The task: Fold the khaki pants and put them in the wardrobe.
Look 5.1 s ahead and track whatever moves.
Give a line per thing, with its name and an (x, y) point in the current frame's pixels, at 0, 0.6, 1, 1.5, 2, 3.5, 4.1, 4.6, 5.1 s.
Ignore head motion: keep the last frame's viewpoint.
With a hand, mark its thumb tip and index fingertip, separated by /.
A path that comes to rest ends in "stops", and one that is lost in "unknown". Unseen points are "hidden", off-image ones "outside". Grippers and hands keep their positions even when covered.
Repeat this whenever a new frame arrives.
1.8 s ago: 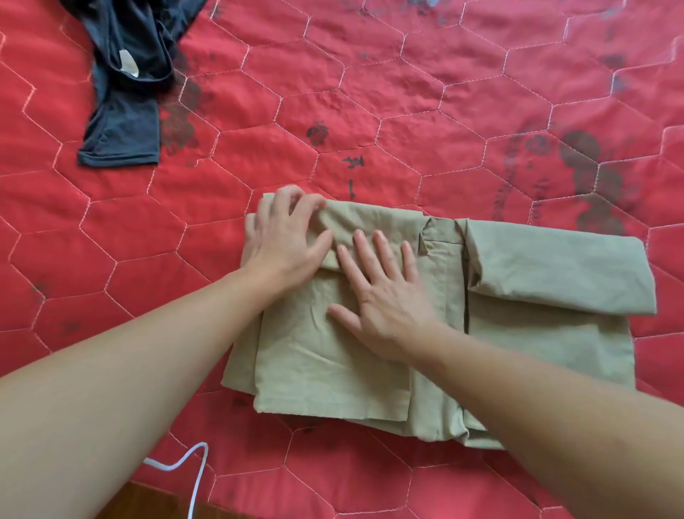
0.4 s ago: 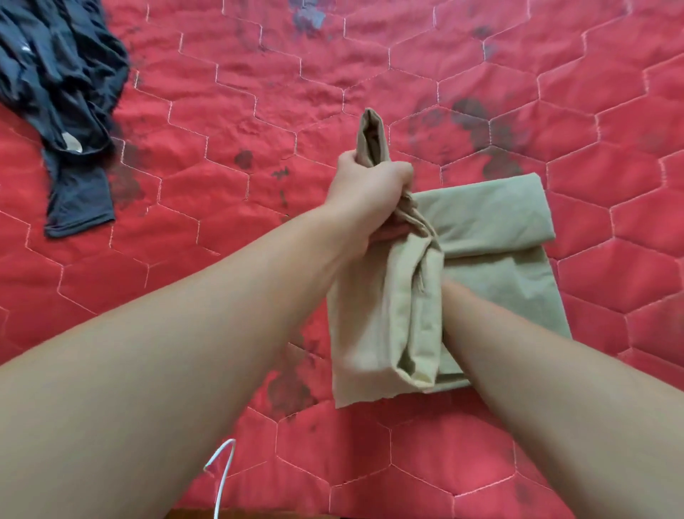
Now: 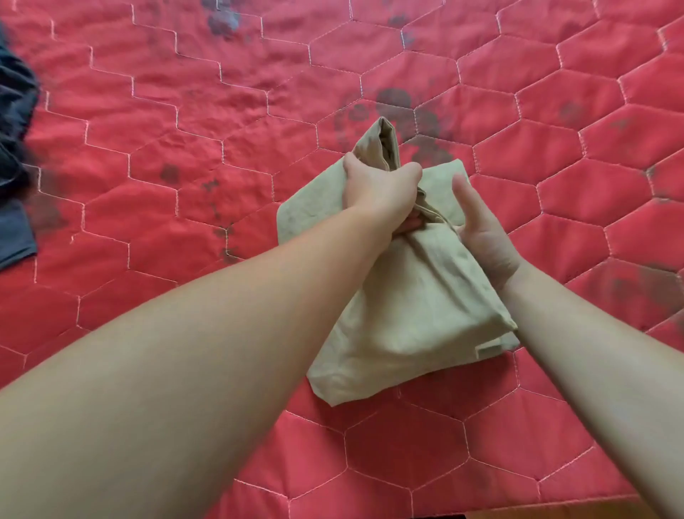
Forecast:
khaki pants: (401, 278) (421, 267) (418, 272) (402, 266) (410, 272) (410, 259) (396, 242) (396, 255) (391, 261)
left hand: (410, 175)/(376, 162) (396, 208)/(390, 173) (392, 269)/(381, 218) (391, 329)/(375, 283) (349, 273)/(314, 274) (334, 234)/(335, 266) (370, 219)/(358, 172) (371, 230)/(358, 197) (324, 231)/(297, 261)
right hand: (440, 178)/(377, 214) (475, 265)/(454, 227) (482, 278)/(465, 258) (425, 303)/(425, 257) (451, 249)/(479, 239) (465, 249)/(445, 236) (433, 188)/(470, 190) (427, 209)/(443, 177) (445, 209)/(451, 256)

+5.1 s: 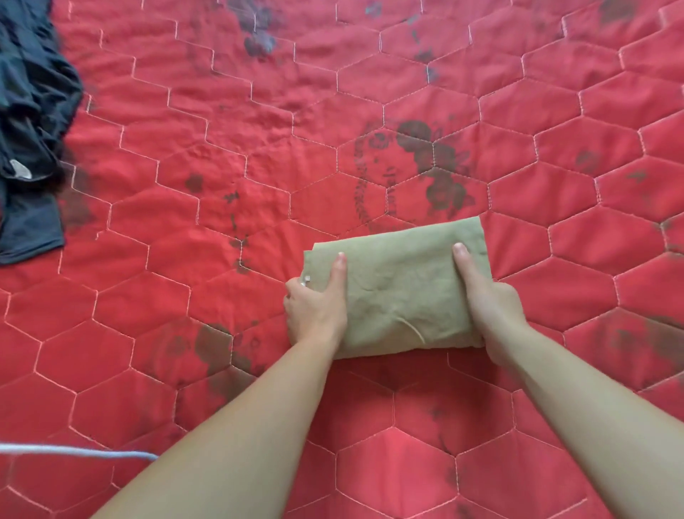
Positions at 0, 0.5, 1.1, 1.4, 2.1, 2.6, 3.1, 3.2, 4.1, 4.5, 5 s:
khaki pants: (398, 289) (334, 203) hidden hidden hidden hidden hidden hidden hidden hidden hidden
left hand: (335, 254)/(306, 278) (203, 136)/(256, 210) unknown
right hand: (455, 245)/(457, 290) (412, 101)/(395, 175) unknown

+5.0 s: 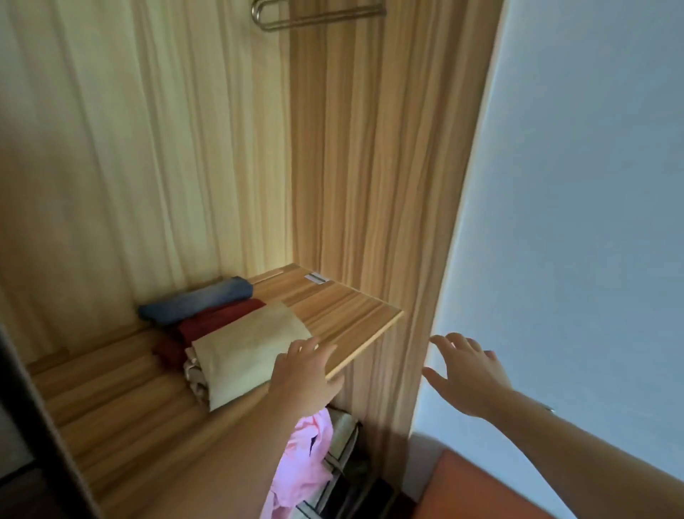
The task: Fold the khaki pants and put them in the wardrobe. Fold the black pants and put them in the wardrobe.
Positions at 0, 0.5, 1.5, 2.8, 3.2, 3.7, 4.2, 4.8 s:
left hand: (341, 372)/(336, 342) outside unknown
right hand: (422, 363)/(429, 332) outside unknown

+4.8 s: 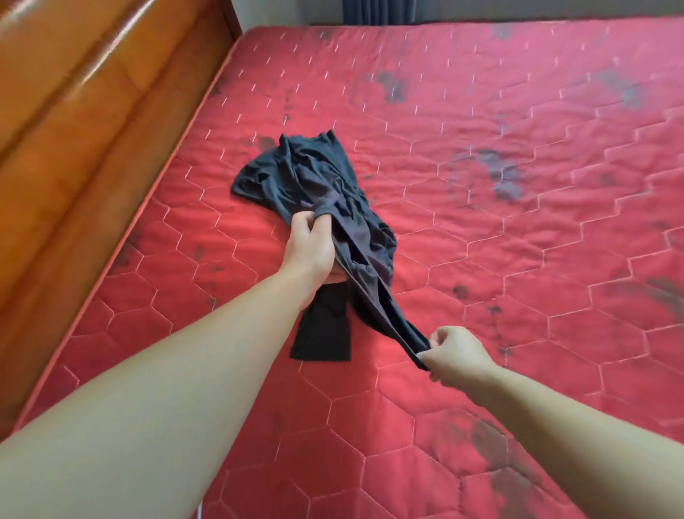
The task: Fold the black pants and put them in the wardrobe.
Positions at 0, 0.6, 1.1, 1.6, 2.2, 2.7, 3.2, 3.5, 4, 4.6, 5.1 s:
black long-sleeved garment: (337, 219) (371, 312) outside outside hidden outside outside outside outside outside outside
left hand: (325, 207)/(333, 220) (428, 262)/(415, 286) unknown
right hand: (425, 360)/(430, 354) (411, 359)/(426, 352) unknown

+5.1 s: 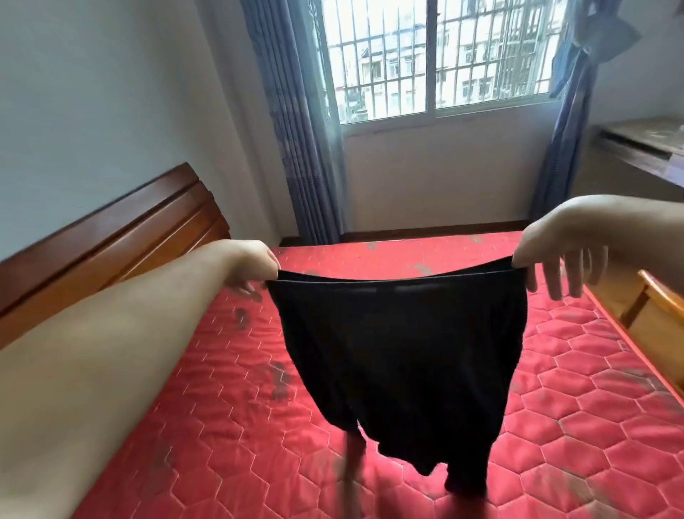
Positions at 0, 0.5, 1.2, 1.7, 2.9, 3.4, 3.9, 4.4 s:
black long-sleeved garment: (406, 369) (384, 341) (362, 256) (382, 384) (382, 406) (384, 414) (384, 414) (384, 395)
left hand: (264, 279)/(276, 285) (291, 253)/(304, 259) (286, 228)/(300, 221) (339, 451)/(354, 434) (346, 495)/(352, 492) (371, 476)/(369, 478) (382, 386)/(382, 372) (360, 346)/(359, 339)
right hand: (523, 268)/(535, 289) (441, 242)/(433, 252) (417, 218)/(422, 221) (435, 451)/(420, 425) (449, 514)/(445, 510) (426, 480)/(438, 482) (398, 398)/(394, 381) (392, 354)/(396, 346)

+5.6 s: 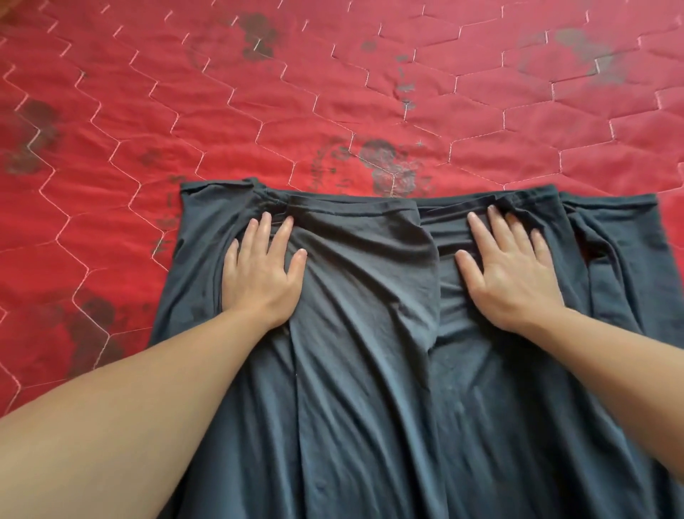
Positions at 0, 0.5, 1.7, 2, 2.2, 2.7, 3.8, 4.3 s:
black long-sleeved garment: (401, 375) (408, 373) (401, 362) (395, 382) (383, 394) (375, 410) (360, 392) (364, 390)
left hand: (296, 249)/(281, 216) (361, 247)/(336, 204) (341, 239)/(313, 204) (357, 240)/(332, 205) (544, 340)/(541, 301) (566, 313)/(578, 328) (511, 341)/(508, 326) (454, 345)/(473, 303)
right hand: (460, 252)/(473, 214) (499, 239)/(511, 204) (506, 230)/(508, 189) (624, 260)/(668, 272) (631, 309)/(640, 319) (577, 215)/(552, 217) (544, 284)/(559, 290) (570, 382)/(568, 373)

